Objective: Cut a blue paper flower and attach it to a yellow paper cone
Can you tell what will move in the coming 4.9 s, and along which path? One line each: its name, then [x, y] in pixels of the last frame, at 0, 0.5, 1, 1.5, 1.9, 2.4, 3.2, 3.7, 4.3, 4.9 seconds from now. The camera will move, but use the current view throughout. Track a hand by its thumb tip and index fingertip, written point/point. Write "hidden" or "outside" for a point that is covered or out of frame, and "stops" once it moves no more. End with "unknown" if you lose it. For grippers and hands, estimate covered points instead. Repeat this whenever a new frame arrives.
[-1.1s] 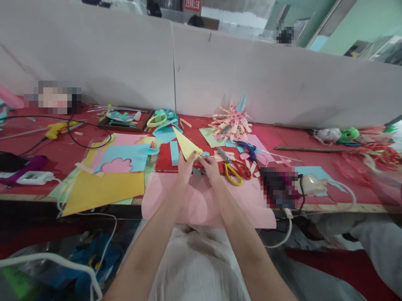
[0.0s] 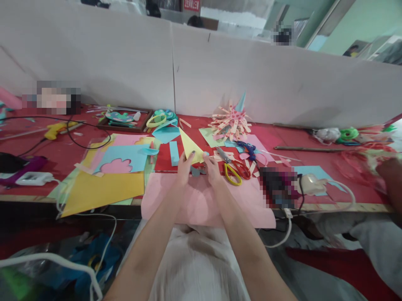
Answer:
yellow paper cone: [190, 147] [200, 144] stops
left hand: [195, 151]/[194, 150] [205, 159]/[204, 158] [203, 158]/[203, 159] [200, 156]/[201, 157] [202, 158]/[203, 157] [202, 158]/[203, 158] [202, 158]/[203, 159] [200, 156]/[199, 158] [201, 157]/[201, 158] [203, 158]/[202, 158]

